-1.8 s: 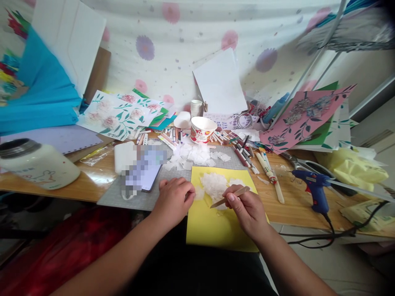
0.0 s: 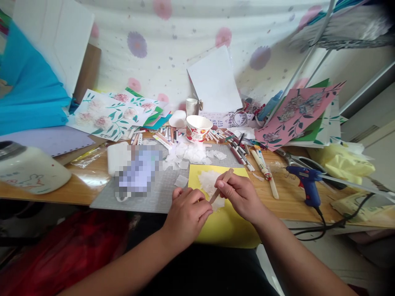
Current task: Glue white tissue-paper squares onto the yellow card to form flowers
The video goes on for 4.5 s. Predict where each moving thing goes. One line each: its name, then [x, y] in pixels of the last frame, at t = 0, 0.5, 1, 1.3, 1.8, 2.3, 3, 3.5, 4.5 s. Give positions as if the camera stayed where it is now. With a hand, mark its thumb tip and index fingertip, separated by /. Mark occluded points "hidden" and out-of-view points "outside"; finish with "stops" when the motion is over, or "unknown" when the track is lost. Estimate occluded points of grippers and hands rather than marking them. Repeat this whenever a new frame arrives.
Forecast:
wooden craft stick: [221, 187] [218, 189] [213, 186] [207, 183] [265, 189] [271, 201] [252, 247] [238, 247] [272, 216]
white tissue-paper square: [181, 181] [181, 181] [181, 181] [181, 181] [181, 181] [185, 184] [216, 213] [214, 211] [216, 207]
left hand: [209, 207]/[208, 214] [210, 205]/[211, 211] [205, 205]/[208, 210] [205, 205]/[207, 209] [170, 187]/[177, 181] [178, 184]/[181, 188] [207, 209]/[209, 214] [208, 212]/[213, 208] [164, 180]/[169, 179]
right hand: [217, 181]/[220, 192] [213, 185]/[218, 195] [207, 182]/[212, 192] [203, 182]/[210, 190] [266, 184]/[258, 188] [276, 201]/[268, 199] [250, 246]/[241, 240] [234, 244]/[226, 240] [274, 215]/[265, 211]

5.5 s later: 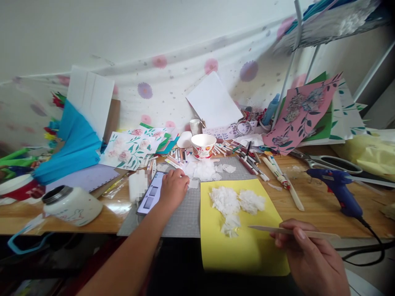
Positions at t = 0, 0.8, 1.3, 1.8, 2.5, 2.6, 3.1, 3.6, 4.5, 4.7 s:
wooden craft stick: [293, 232] [289, 233] [290, 237] [296, 248] [272, 261] [274, 261] [285, 239] [280, 241] [284, 253] [270, 250]
white tissue-paper square: [187, 180] [214, 212] [211, 205] [240, 232] [233, 232] [233, 232] [230, 229] hidden hidden hidden
white tissue-paper square: hidden hidden hidden hidden hidden hidden [208, 205] [221, 218] [232, 232] [233, 233]
left hand: [184, 185]/[189, 186] [209, 205]/[208, 211] [210, 201]/[212, 205] [231, 224]/[235, 231] [221, 228]/[230, 233] [220, 229]/[229, 234] [203, 210]/[204, 206] [212, 216]/[216, 222] [225, 222]/[228, 226] [225, 222]/[228, 226]
right hand: [294, 230]/[286, 226] [292, 232]/[282, 227] [291, 237]/[281, 229] [295, 249]/[283, 241] [268, 262]/[256, 252] [270, 262]/[256, 252] [290, 239]/[280, 235] [284, 242]/[271, 237] [278, 251]/[267, 245] [265, 248]/[254, 245]

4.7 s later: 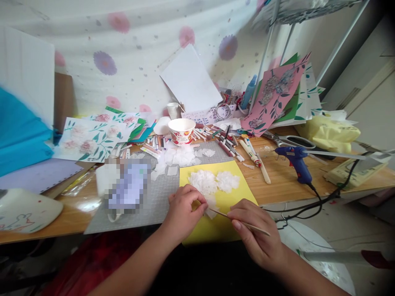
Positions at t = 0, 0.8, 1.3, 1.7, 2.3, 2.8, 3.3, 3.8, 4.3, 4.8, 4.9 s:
wooden craft stick: [239, 222] [248, 220] [244, 233] [262, 204] [257, 201] [254, 208] [253, 210] [250, 216] [253, 222] [249, 218] [246, 218]
white tissue-paper square: [172, 170] [172, 170] [172, 170] [172, 170] [172, 170] [174, 170] [174, 170] [200, 203] [216, 209] stops
left hand: [203, 204]/[205, 207] [196, 208]/[203, 210] [200, 208]/[208, 215] [178, 201]/[186, 199] [167, 175]/[171, 178] [170, 175]/[172, 179] [171, 173]/[174, 177] [198, 193]/[198, 194] [207, 203]/[211, 204] stops
right hand: [235, 221]/[225, 221] [249, 221]/[240, 218] [240, 232]/[228, 231] [262, 203]/[255, 200] [260, 201]/[253, 198] [253, 207]/[244, 204] [252, 210]/[243, 206] [247, 215]/[239, 213] [247, 221]/[239, 218] [246, 218]/[238, 217] [244, 218]/[235, 217]

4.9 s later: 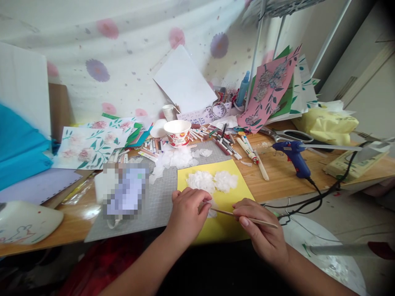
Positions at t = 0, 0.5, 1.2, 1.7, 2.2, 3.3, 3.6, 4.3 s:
wooden craft stick: [244, 218] [238, 220] [248, 211] [246, 210] [246, 210] [251, 213] [263, 211] [234, 230]
white tissue-paper square: hidden hidden hidden [155, 170] [165, 174] [215, 210] [213, 209] [210, 211]
left hand: [205, 204]/[210, 203] [203, 208]/[211, 208] [182, 210]/[188, 213] [154, 174]/[152, 172] [164, 171]/[163, 172] [211, 202]/[213, 207] [209, 200]/[213, 203] [201, 210]/[213, 206]
right hand: [242, 218]/[232, 217] [237, 220]/[228, 221] [248, 210]/[239, 209] [246, 210]/[239, 208] [247, 209]/[239, 208] [242, 213]/[234, 212] [267, 210]/[259, 210] [229, 227]/[219, 230]

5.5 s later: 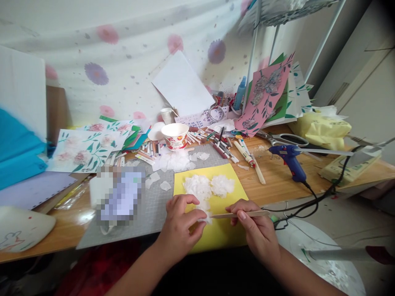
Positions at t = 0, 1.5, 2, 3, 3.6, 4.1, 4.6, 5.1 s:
wooden craft stick: [239, 215] [240, 206] [243, 205] [243, 213] [224, 241] [243, 216] [239, 223] [238, 225]
white tissue-paper square: [165, 186] [165, 186] [167, 188] [206, 209] [203, 209] [204, 215] [201, 218] hidden
left hand: [198, 218]/[205, 220] [187, 215]/[193, 213] [162, 186]/[164, 186] [200, 208]/[202, 203] [198, 212]/[207, 204] [197, 209]/[201, 209] [139, 186]/[144, 184] [146, 183]/[149, 188]
right hand: [240, 213]/[231, 217] [241, 202]/[234, 203] [243, 202]/[236, 202] [244, 210]/[236, 210] [221, 235]/[211, 240] [240, 215]/[232, 217] [234, 223]/[227, 223] [235, 226]/[227, 228]

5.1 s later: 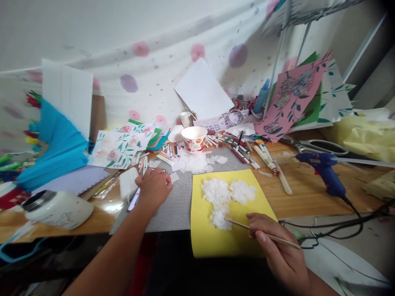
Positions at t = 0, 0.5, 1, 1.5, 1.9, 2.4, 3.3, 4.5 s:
wooden craft stick: [262, 234] [265, 239] [264, 240] [273, 234] [262, 227] [263, 228] [254, 217] [259, 217]
white tissue-paper square: [174, 177] [169, 183] [192, 183] [228, 218] stops
left hand: [168, 181]/[169, 186] [169, 185]/[167, 183] [184, 184]/[187, 186] [220, 210]/[226, 220] [222, 215]/[227, 224] [220, 211]/[224, 216] [217, 214]/[226, 224] [218, 218]/[229, 222]
right hand: [258, 234]/[250, 234] [259, 239]/[251, 238] [259, 241]/[251, 240] [271, 235]/[260, 232] [257, 226]/[250, 228] [263, 229]/[253, 230] [253, 217]/[246, 222] [257, 215]/[251, 223]

